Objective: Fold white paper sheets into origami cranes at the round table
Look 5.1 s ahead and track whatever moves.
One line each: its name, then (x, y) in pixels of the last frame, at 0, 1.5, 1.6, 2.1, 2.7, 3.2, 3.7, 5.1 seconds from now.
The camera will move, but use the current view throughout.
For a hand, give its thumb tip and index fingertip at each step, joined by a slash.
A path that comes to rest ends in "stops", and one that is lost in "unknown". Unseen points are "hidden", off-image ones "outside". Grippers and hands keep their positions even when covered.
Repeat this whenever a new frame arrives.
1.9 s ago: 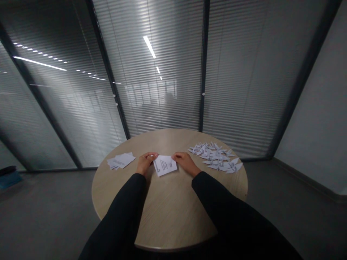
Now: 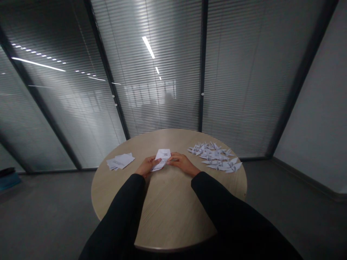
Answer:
white printed paper sheet: (162, 159) (165, 161) (165, 161) (165, 162) (170, 161) (167, 160) (168, 159) (168, 165)
left hand: (164, 160)/(165, 160) (168, 162)/(169, 164) (168, 162)/(169, 164) (168, 164)/(169, 164) (170, 169)/(169, 166) (162, 158)/(159, 154) (164, 158)/(165, 156) (160, 154)/(163, 154)
right hand: (167, 163)/(167, 163) (169, 162)/(171, 149) (169, 162)/(171, 149) (169, 162)/(170, 153) (170, 161)/(171, 152) (169, 162)/(170, 155) (169, 161)/(170, 158) (167, 168)/(168, 161)

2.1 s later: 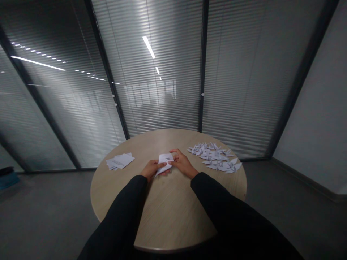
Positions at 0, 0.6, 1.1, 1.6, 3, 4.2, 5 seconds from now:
left hand: (168, 164)/(169, 164) (170, 170)/(169, 166) (162, 158)/(159, 154) (164, 158)/(165, 156) (160, 154)/(163, 154) (158, 167)/(156, 166) (159, 160)/(160, 156)
right hand: (169, 162)/(170, 153) (170, 161)/(171, 152) (169, 163)/(170, 155) (169, 162)/(170, 158) (167, 168)/(168, 161) (168, 171)/(168, 164) (169, 167)/(170, 160)

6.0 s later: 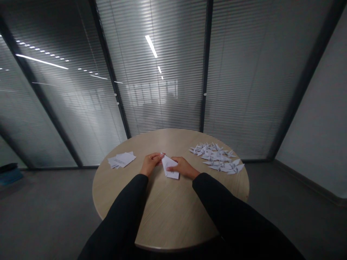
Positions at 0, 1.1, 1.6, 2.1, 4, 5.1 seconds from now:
left hand: (165, 155)/(165, 155) (156, 149)/(161, 153) (158, 151)/(158, 153) (158, 150)/(157, 156) (165, 155)/(163, 161) (161, 152)/(161, 161)

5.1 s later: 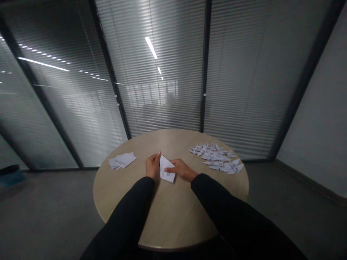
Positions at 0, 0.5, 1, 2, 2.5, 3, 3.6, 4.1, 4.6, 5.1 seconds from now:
white printed paper sheet: (166, 169) (169, 164) (170, 161) (172, 156) (170, 161) (168, 166) (169, 179) (177, 170) (182, 161) (173, 168)
left hand: (161, 152)/(162, 162) (166, 155)/(165, 163) (168, 156)/(168, 163) (169, 158)/(169, 164) (169, 157)/(168, 160) (166, 155)/(167, 156) (173, 163)/(173, 165) (177, 164)/(175, 170) (173, 160)/(175, 166) (174, 162)/(173, 165)
right hand: (165, 171)/(164, 170) (166, 166)/(166, 165) (167, 162)/(167, 162) (170, 157)/(170, 157) (168, 163)/(167, 162) (166, 168)/(166, 168) (170, 159)/(170, 161) (179, 151)/(179, 154) (187, 145)/(188, 150) (174, 152)/(173, 154)

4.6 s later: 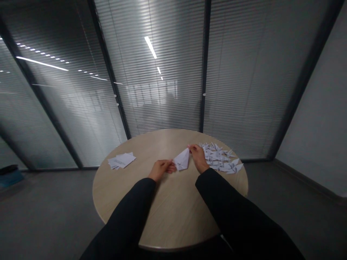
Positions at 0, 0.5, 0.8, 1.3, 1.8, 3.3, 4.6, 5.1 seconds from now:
white printed paper sheet: (182, 160) (173, 167) (172, 169) (172, 174) (163, 167) (168, 155) (169, 159) (171, 158)
left hand: (172, 160)/(174, 166) (173, 161)/(172, 164) (172, 159)/(171, 161) (166, 155)/(165, 159) unknown
right hand: (186, 144)/(187, 149) (174, 151)/(172, 154) (172, 155)/(172, 158) (167, 161)/(167, 165) (166, 163)/(166, 167) (174, 157)/(171, 150) (172, 162)/(174, 147) (177, 155)/(174, 148)

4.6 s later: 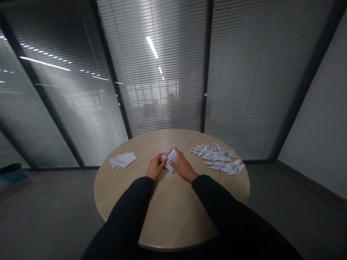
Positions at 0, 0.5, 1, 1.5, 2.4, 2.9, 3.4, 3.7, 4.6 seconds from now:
white printed paper sheet: (170, 159) (171, 158) (171, 159) (171, 158) (169, 161) (169, 163) (169, 165) stops
left hand: (168, 159)/(168, 156) (168, 160)/(167, 156) (165, 156)/(164, 153) (165, 157)/(165, 152) (165, 158)/(164, 153) (166, 158)/(165, 153) (168, 159)/(166, 152) (169, 161)/(160, 147) (169, 162)/(166, 153)
right hand: (173, 162)/(175, 147) (178, 156)/(175, 149) (177, 154)/(173, 151) (177, 155)/(174, 151) (174, 155)/(173, 153) (173, 159)/(174, 155) (170, 162)/(170, 151) (171, 160)/(170, 159) (170, 161)/(168, 157)

